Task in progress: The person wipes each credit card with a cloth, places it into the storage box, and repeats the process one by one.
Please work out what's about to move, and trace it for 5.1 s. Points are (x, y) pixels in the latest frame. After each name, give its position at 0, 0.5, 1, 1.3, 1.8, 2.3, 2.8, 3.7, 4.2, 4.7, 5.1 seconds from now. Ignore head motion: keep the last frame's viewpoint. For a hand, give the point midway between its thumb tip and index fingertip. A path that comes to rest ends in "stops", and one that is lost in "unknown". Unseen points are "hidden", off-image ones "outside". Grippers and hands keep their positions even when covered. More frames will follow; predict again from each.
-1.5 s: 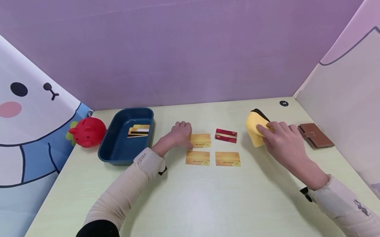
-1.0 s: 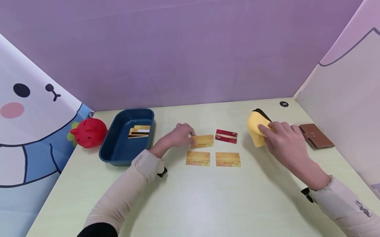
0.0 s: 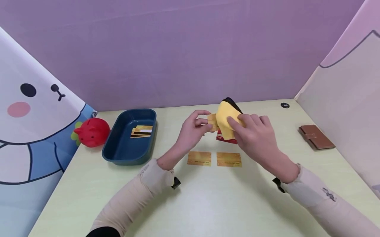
yellow cleaning cloth with black backing: (228, 117) (240, 112) (225, 117) (229, 117) (243, 116) (243, 114) (228, 119) (242, 114) (222, 121) (241, 118) (243, 121)
gold credit card: (214, 122) (215, 120) (211, 121) (214, 122) (206, 115) (207, 117) (212, 122) (213, 122) (211, 127) (203, 129) (144, 113)
left hand: (211, 119) (204, 118) (209, 119) (207, 119) (199, 119) (198, 121) (204, 120) (203, 120) (211, 124) (192, 124) (133, 104)
right hand: (232, 123) (244, 116) (229, 122) (233, 122) (247, 120) (248, 119) (233, 124) (246, 119) (227, 127) (246, 123) (247, 126)

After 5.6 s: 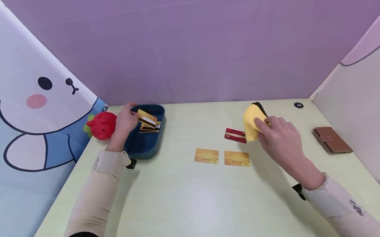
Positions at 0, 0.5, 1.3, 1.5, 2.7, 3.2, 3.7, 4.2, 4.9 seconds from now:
yellow cleaning cloth with black backing: (254, 120) (255, 120) (271, 123) (274, 123) (271, 123) (273, 124) (277, 124) (269, 113) (241, 110)
red credit card: (236, 136) (236, 136) (236, 136) (236, 136) (234, 132) (235, 133) (235, 122) (231, 118) (221, 118)
left hand: (134, 108) (143, 104) (223, 133) (224, 132) (225, 132) (227, 134) (224, 127) (223, 115) (225, 116)
right hand: (259, 126) (260, 124) (277, 128) (280, 129) (277, 129) (278, 130) (283, 130) (276, 119) (244, 115)

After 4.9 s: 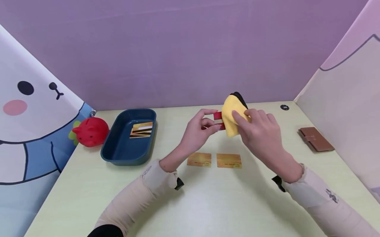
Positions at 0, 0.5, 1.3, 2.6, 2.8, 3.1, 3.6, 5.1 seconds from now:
yellow cleaning cloth with black backing: (233, 113) (242, 109) (245, 111) (242, 111) (230, 113) (226, 113) (232, 115) (244, 120)
red credit card: (219, 120) (218, 117) (219, 120) (213, 119) (214, 120) (212, 120) (214, 121) (168, 112)
left hand: (218, 119) (208, 117) (209, 119) (204, 117) (208, 118) (212, 119) (208, 119) (156, 104)
right hand: (237, 117) (247, 113) (249, 115) (246, 116) (237, 117) (230, 122) (236, 123) (250, 127)

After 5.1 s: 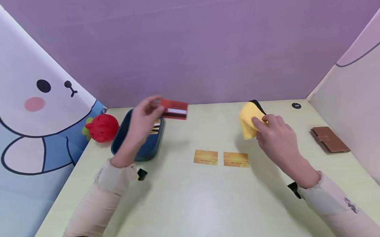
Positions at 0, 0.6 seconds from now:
red credit card: (174, 110) (149, 119)
left hand: (163, 102) (137, 113)

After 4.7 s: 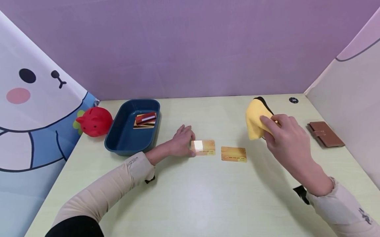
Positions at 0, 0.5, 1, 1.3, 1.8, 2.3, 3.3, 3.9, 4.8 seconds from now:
yellow cleaning cloth with black backing: (257, 117) (259, 116) (261, 116) (257, 112) (226, 110) (248, 103) (245, 109) (249, 113) (233, 107)
gold credit card: (203, 147) (204, 149) (207, 137) (205, 121) (210, 116) (211, 113) (212, 114) (210, 119) (215, 116)
left hand: (193, 148) (195, 150) (195, 142) (196, 120) (207, 113) (201, 113) (204, 117) (203, 114) (208, 112)

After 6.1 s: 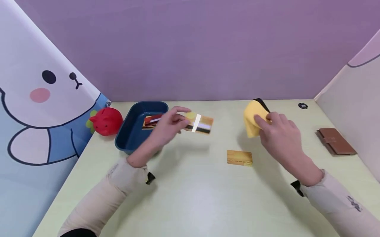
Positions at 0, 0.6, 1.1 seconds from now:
yellow cleaning cloth with black backing: (255, 117) (261, 120) (266, 121)
gold credit card: (198, 123) (153, 117) (153, 125)
left hand: (188, 115) (142, 109) (141, 108)
right hand: (260, 122) (268, 126) (273, 126)

